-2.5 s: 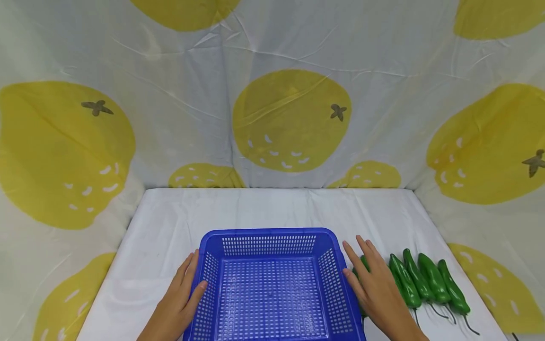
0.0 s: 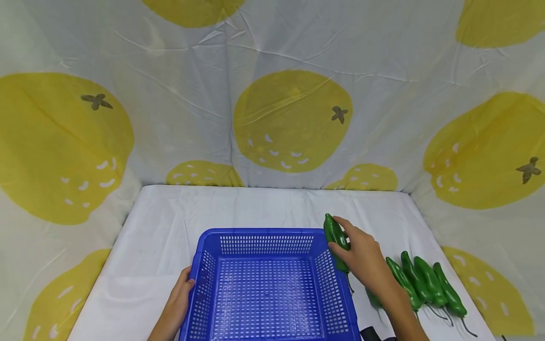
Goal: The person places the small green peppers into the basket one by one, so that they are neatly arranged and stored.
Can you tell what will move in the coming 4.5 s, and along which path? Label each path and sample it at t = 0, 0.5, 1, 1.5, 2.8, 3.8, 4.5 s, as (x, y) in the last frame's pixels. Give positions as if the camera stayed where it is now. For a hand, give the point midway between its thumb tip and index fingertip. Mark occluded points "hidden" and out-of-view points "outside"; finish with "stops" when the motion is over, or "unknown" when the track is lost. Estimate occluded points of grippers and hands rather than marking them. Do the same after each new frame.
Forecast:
small green pepper: (337, 242) (313, 243) (281, 250) (254, 259) (223, 280) stops
right hand: (338, 231) (313, 232) (279, 239) (250, 249) (224, 271) (260, 256) (356, 249)

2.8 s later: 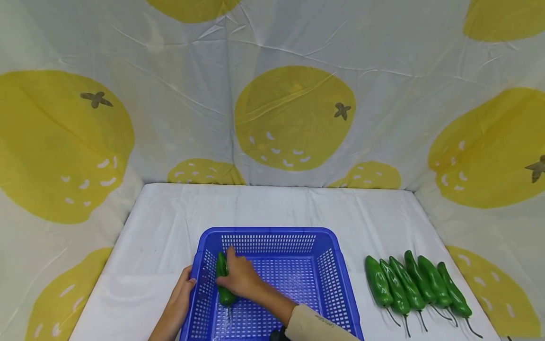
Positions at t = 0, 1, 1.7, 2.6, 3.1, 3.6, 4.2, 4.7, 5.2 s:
small green pepper: (378, 281) (378, 281) (378, 281) (378, 281) (372, 280) (373, 271) (363, 255) (346, 244) (316, 240)
right hand: (226, 270) (261, 256) (359, 249) (384, 273) (379, 272) (379, 264) (368, 247) (350, 236) (320, 232)

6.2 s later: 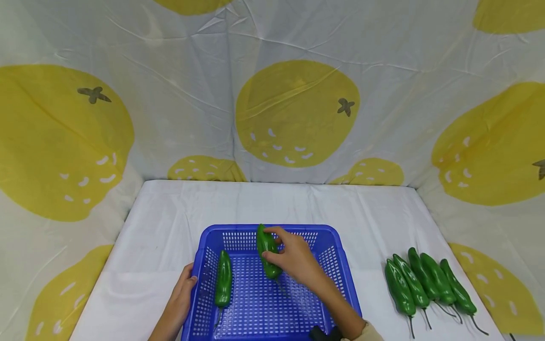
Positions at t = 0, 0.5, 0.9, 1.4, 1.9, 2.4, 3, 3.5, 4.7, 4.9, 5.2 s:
small green pepper: (268, 252) (256, 263) (248, 269) (242, 275) stops
right hand: (268, 244) (254, 255) (245, 262) (241, 268) (241, 269) (261, 257) (318, 233) (378, 244) (405, 280) stops

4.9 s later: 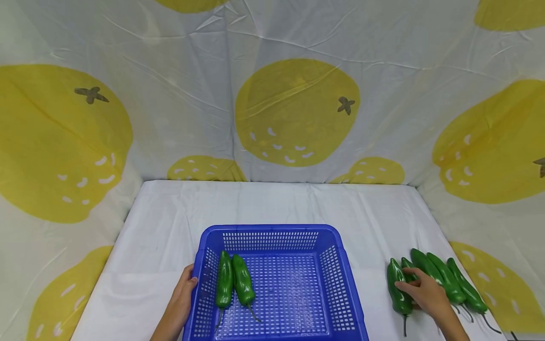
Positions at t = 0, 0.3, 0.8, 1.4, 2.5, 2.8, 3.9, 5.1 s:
small green pepper: (399, 287) (399, 287) (399, 277) (383, 257) (328, 239) (313, 243) (274, 264) (258, 278)
right hand: (406, 279) (407, 279) (407, 268) (391, 248) (334, 230) (318, 234) (275, 257) (260, 266)

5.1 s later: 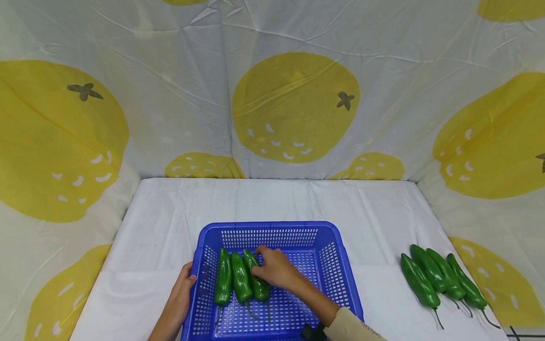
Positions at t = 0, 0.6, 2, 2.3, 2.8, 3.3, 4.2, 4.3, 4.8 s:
small green pepper: (420, 281) (420, 281) (420, 281) (420, 281) (417, 282) (415, 278) (412, 270) (412, 269) (397, 254)
right hand: (259, 264) (272, 252) (418, 257) (423, 266) (422, 274) unknown

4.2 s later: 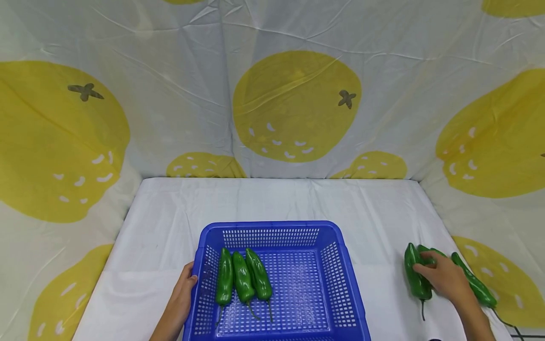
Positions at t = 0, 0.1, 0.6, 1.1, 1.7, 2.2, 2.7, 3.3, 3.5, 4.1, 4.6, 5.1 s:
small green pepper: (415, 270) (415, 269) (400, 254) (381, 244) (359, 239) (339, 239) (317, 243) (298, 254) (295, 257) (282, 265) (274, 270) (274, 272)

